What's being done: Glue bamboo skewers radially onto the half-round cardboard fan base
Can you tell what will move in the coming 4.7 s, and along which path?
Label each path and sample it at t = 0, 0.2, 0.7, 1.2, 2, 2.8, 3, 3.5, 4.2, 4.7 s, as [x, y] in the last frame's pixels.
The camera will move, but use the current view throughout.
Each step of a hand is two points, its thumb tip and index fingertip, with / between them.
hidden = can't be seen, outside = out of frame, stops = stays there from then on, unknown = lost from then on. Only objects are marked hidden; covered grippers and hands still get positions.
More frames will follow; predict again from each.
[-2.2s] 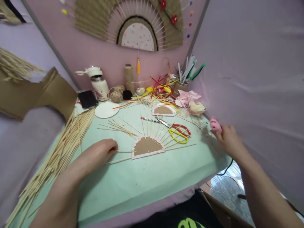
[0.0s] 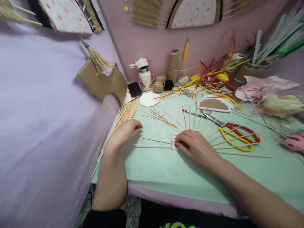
short bamboo skewer: hidden hidden hidden [158, 118] [159, 135] stops
left hand: [139, 130]/[142, 130] [144, 121]/[146, 122] [149, 114]/[150, 117] [145, 113]/[147, 117] [147, 131]/[149, 133] [144, 128]/[148, 130] [143, 130]/[146, 130] [144, 131]/[146, 132] [144, 126]/[147, 127] [147, 117]/[149, 118]
right hand: [177, 142]/[176, 145] [182, 135]/[181, 139] [185, 133]/[184, 137] [187, 133]/[186, 137] [179, 141]/[176, 144] [178, 141]/[175, 142] [179, 141]/[175, 142] [179, 141]/[175, 142] [179, 141]/[175, 142] [182, 138]/[178, 140]

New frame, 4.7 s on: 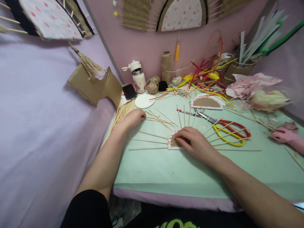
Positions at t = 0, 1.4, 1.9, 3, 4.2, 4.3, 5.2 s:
short bamboo skewer: [154, 120] [157, 133] stops
left hand: [143, 118]/[146, 120] [144, 128]/[147, 129] [141, 133]/[143, 134] [143, 128]/[144, 128] [142, 126]/[143, 128] [142, 126]/[143, 127] [148, 117]/[150, 119]
right hand: [178, 137]/[174, 140] [178, 137]/[174, 139] [178, 138]/[174, 139] [180, 138]/[176, 140] [175, 136]/[175, 141] [175, 136]/[174, 140] [181, 131]/[179, 134]

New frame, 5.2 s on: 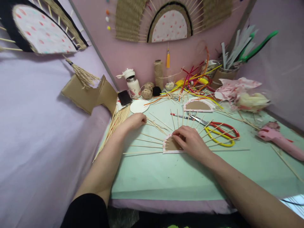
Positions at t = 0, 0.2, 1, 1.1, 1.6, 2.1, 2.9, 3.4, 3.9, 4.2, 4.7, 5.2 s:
short bamboo skewer: hidden [154, 125] [155, 134] [155, 135] [155, 134] [155, 134] [153, 133] stops
short bamboo skewer: hidden hidden hidden hidden [160, 121] [160, 121] [159, 121] [163, 117] [166, 121] stops
small bunch of bamboo skewers: [156, 125] [156, 125] [156, 125] [156, 125] [156, 125] [156, 125] [156, 125] [156, 125] [156, 125] [156, 125] [160, 126] [154, 116]
left hand: [143, 123]/[145, 124] [141, 122]/[144, 123] [142, 128]/[145, 129] [142, 128]/[145, 129] [142, 129]/[145, 130] [143, 129]/[147, 131] [145, 122]/[147, 122] [146, 122]/[149, 121] [149, 124]/[151, 123] [150, 121]/[156, 119] [154, 121]/[156, 121] [149, 114]/[149, 116]
right hand: [174, 135]/[173, 138] [174, 135]/[173, 137] [173, 138]/[171, 140] [173, 138]/[170, 141] [173, 139]/[170, 141] [173, 140]/[170, 142] [169, 119]/[169, 121] [171, 119]/[167, 117] [172, 127]/[170, 122] [172, 125]/[170, 120] stops

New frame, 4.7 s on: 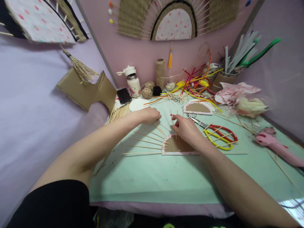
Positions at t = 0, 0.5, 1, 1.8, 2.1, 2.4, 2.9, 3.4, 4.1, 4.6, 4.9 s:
small bunch of bamboo skewers: [160, 126] [154, 116] [150, 104] [149, 104] [149, 104] [148, 105] stops
left hand: [153, 121]/[155, 121] [149, 114]/[149, 116] [143, 105]/[144, 109] [141, 107]/[142, 111] stops
right hand: [174, 125]/[171, 120] [172, 126]/[169, 120] [171, 130]/[169, 126] [177, 140]/[166, 133] [176, 137]/[167, 135] [174, 136]/[170, 136] [174, 136]/[170, 135] [175, 135]/[169, 133] [173, 134]/[171, 137] [174, 134]/[170, 136] [173, 133]/[169, 134]

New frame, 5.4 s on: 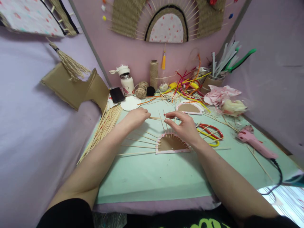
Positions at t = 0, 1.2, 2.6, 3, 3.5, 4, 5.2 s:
short bamboo skewer: [155, 118] [168, 114] [156, 124] [155, 121] [154, 121] [156, 122] [157, 122]
small bunch of bamboo skewers: [152, 118] [129, 103] [129, 102] [129, 102] [130, 102] stops
left hand: [144, 117]/[145, 119] [121, 105]/[122, 108] [122, 106]/[123, 107] [123, 106]/[123, 108] [123, 106]/[123, 108] [124, 107]/[124, 109] [125, 107]/[124, 110]
right hand: [165, 119]/[165, 118] [175, 116]/[177, 123] [170, 132]/[172, 136] [165, 134]/[159, 135] [164, 134]/[161, 138] [164, 134]/[162, 138] [164, 133]/[159, 134]

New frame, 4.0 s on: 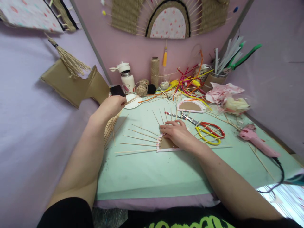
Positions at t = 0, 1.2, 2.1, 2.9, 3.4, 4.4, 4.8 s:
short bamboo skewer: hidden hidden [162, 120] [153, 125] [152, 125] [155, 128] [155, 128]
small bunch of bamboo skewers: [131, 101] [132, 102] [157, 120] [145, 106] [145, 106] [165, 127] [169, 122]
left hand: [124, 105]/[124, 107] [125, 105]/[125, 108] [146, 119]/[147, 121] [136, 108]/[137, 110] [136, 108]/[137, 110] [154, 117]/[152, 120] [152, 113]/[160, 107]
right hand: [165, 132]/[163, 136] [164, 131]/[160, 132] [166, 122]/[167, 123] [169, 124]/[170, 128] [167, 134]/[170, 140] [168, 119]/[165, 129] [167, 121]/[168, 128]

